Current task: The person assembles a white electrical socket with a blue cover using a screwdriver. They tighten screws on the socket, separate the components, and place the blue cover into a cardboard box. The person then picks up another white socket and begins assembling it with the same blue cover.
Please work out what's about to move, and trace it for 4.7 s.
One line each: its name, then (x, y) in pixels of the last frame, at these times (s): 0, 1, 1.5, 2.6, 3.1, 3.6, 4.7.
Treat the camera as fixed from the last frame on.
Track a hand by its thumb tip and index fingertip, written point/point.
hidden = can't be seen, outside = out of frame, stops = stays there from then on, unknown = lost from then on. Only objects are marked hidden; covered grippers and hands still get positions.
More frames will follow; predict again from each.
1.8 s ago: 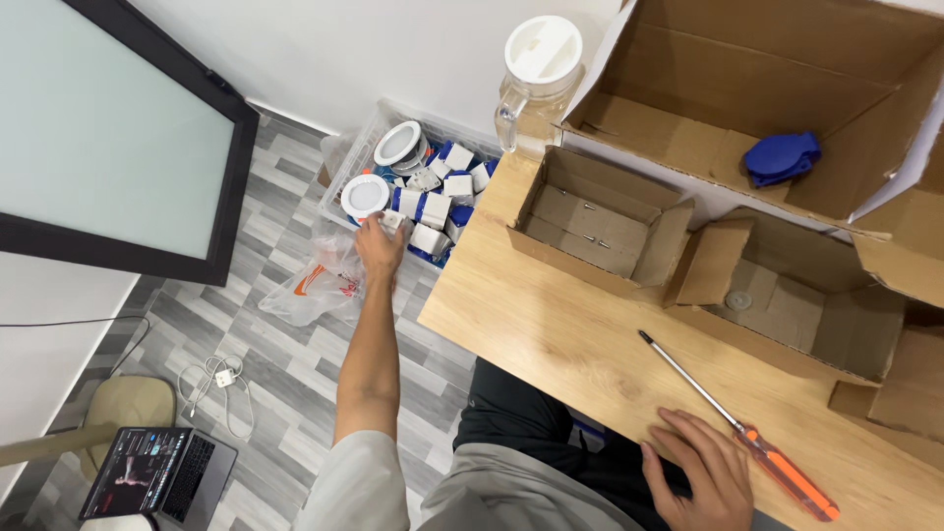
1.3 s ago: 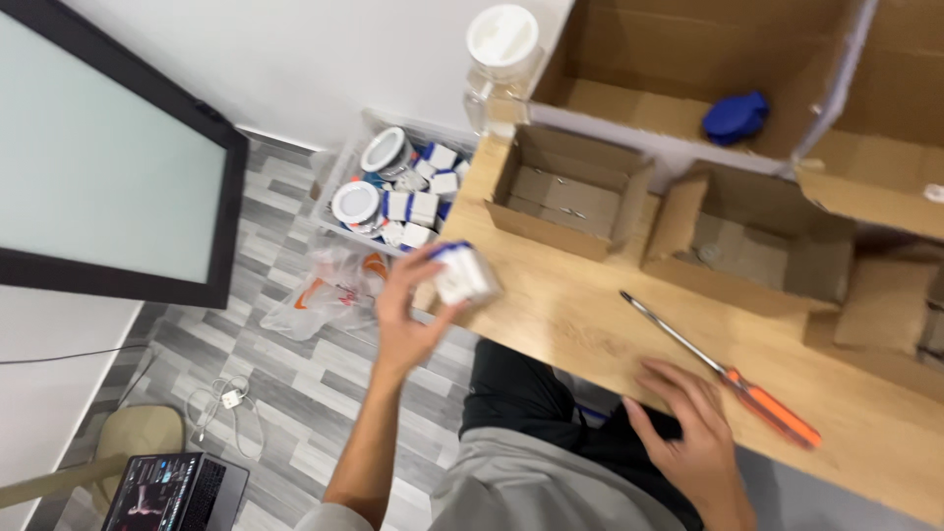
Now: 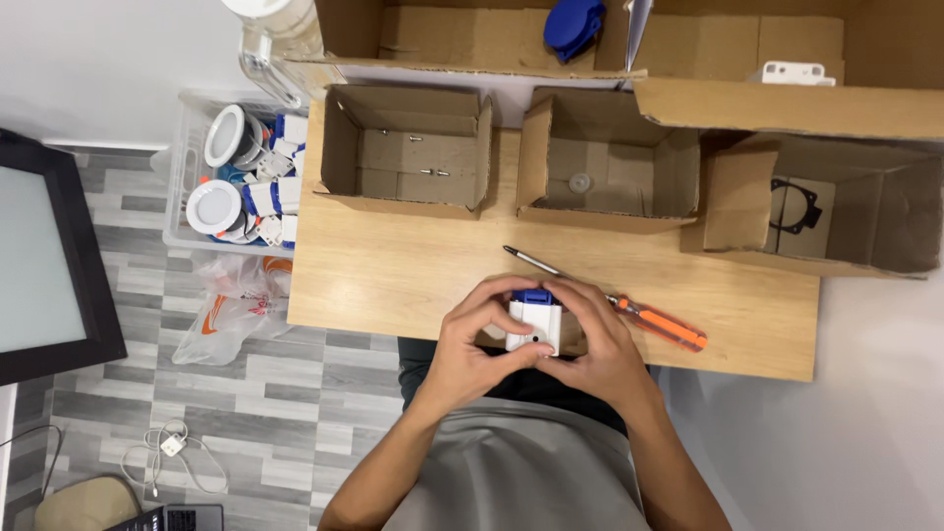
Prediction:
small white round cap: (534, 338) (536, 340) (538, 338) hidden (523, 305) (577, 251) hidden
left hand: (558, 358)/(538, 338) (558, 366)/(552, 333) (561, 368)/(550, 322) (544, 358)/(554, 349) (536, 326)/(532, 306) (603, 277)/(585, 243) (614, 210)/(634, 203)

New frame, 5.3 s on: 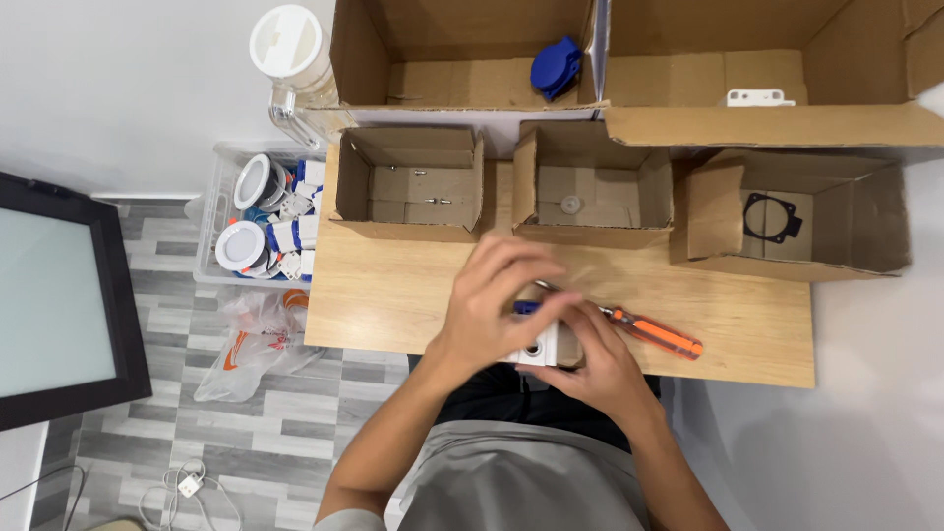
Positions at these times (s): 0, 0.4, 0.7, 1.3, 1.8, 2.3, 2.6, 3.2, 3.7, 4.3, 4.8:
white socket with blue cover: (534, 335) (524, 336) (494, 313) (500, 317) stops
orange-handled screwdriver: (612, 314) (612, 314) (609, 317) (689, 388) (662, 391) (657, 389) (654, 391) (644, 376) (649, 383) (647, 389) (653, 383)
left hand: (579, 301)/(569, 279) (554, 373)/(532, 325) (478, 343)/(486, 313) (522, 350)/(518, 306) stops
right hand: (527, 365)/(553, 312) (636, 357)/(676, 310) (640, 348)/(650, 327) (751, 429)/(752, 405) (725, 423)/(726, 407) (724, 417)/(716, 396) (714, 413)/(705, 399) (690, 429)/(698, 367) (704, 410)/(707, 388) (716, 396)/(696, 387) (706, 430)/(724, 412)

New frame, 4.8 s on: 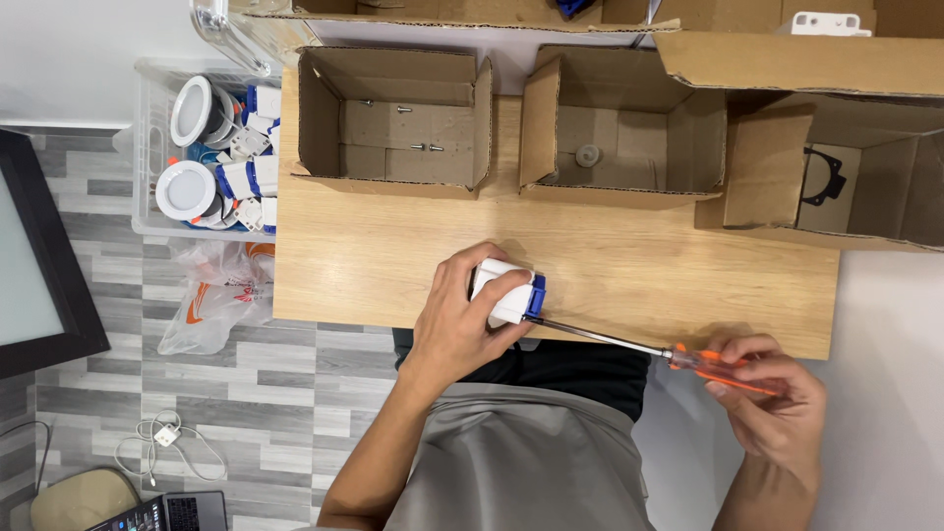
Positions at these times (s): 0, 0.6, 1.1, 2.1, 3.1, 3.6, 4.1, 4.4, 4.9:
white socket with blue cover: (507, 292) (508, 293) (507, 294) (506, 291) (508, 291) (507, 292) (522, 311) stops
orange-handled screwdriver: (665, 353) (663, 349) (664, 349) (663, 350) (667, 347) (670, 366) (667, 339) (626, 316) (611, 309)
small metal screw: hidden (527, 316) (528, 317) (527, 316) (529, 314) (529, 314) (522, 269) (495, 264) hidden
left hand: (530, 321)/(527, 279) (530, 317)/(528, 280) (529, 317)/(527, 279) (531, 316)/(527, 279) (528, 317)/(526, 277) (528, 317)/(527, 277) (507, 364)/(521, 264) (478, 268)/(524, 234) (476, 248)/(497, 218)
right hand: (717, 400)/(742, 384) (735, 371)/(723, 352) (740, 380)/(723, 343) (738, 362)/(714, 359) (719, 391)/(736, 390) (726, 407)/(729, 381) (703, 390)/(733, 400) (666, 376)/(697, 407) (642, 354)/(665, 321)

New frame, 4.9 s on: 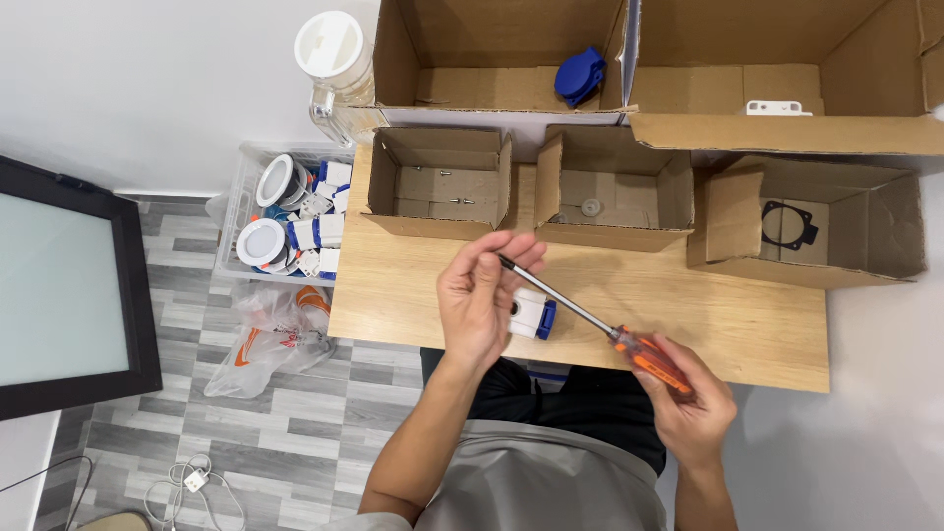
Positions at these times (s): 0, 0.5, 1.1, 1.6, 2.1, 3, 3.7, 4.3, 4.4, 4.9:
white socket with blue cover: (529, 314) (529, 314) (522, 313) (539, 295) stops
orange-handled screwdriver: (614, 335) (678, 342) (707, 333) (722, 350) (693, 366) (687, 362) (679, 362) (679, 347) stops
left hand: (494, 264)/(511, 243) (426, 189)/(439, 139) (541, 352)/(547, 285) (553, 329)/(559, 295) (567, 334)/(562, 302) (563, 336)/(566, 310) (561, 326)/(561, 310) (565, 328)/(561, 308) (565, 333)/(562, 307) (550, 325)/(561, 311)
right hand: (643, 376)/(661, 345) (707, 394)/(710, 360) (747, 390)/(744, 356) (786, 401)/(781, 381) (760, 396)/(759, 387) (759, 364)/(730, 394) (741, 383)/(726, 384) (740, 361)/(720, 341) (750, 351)/(716, 360) (736, 383)/(736, 362)

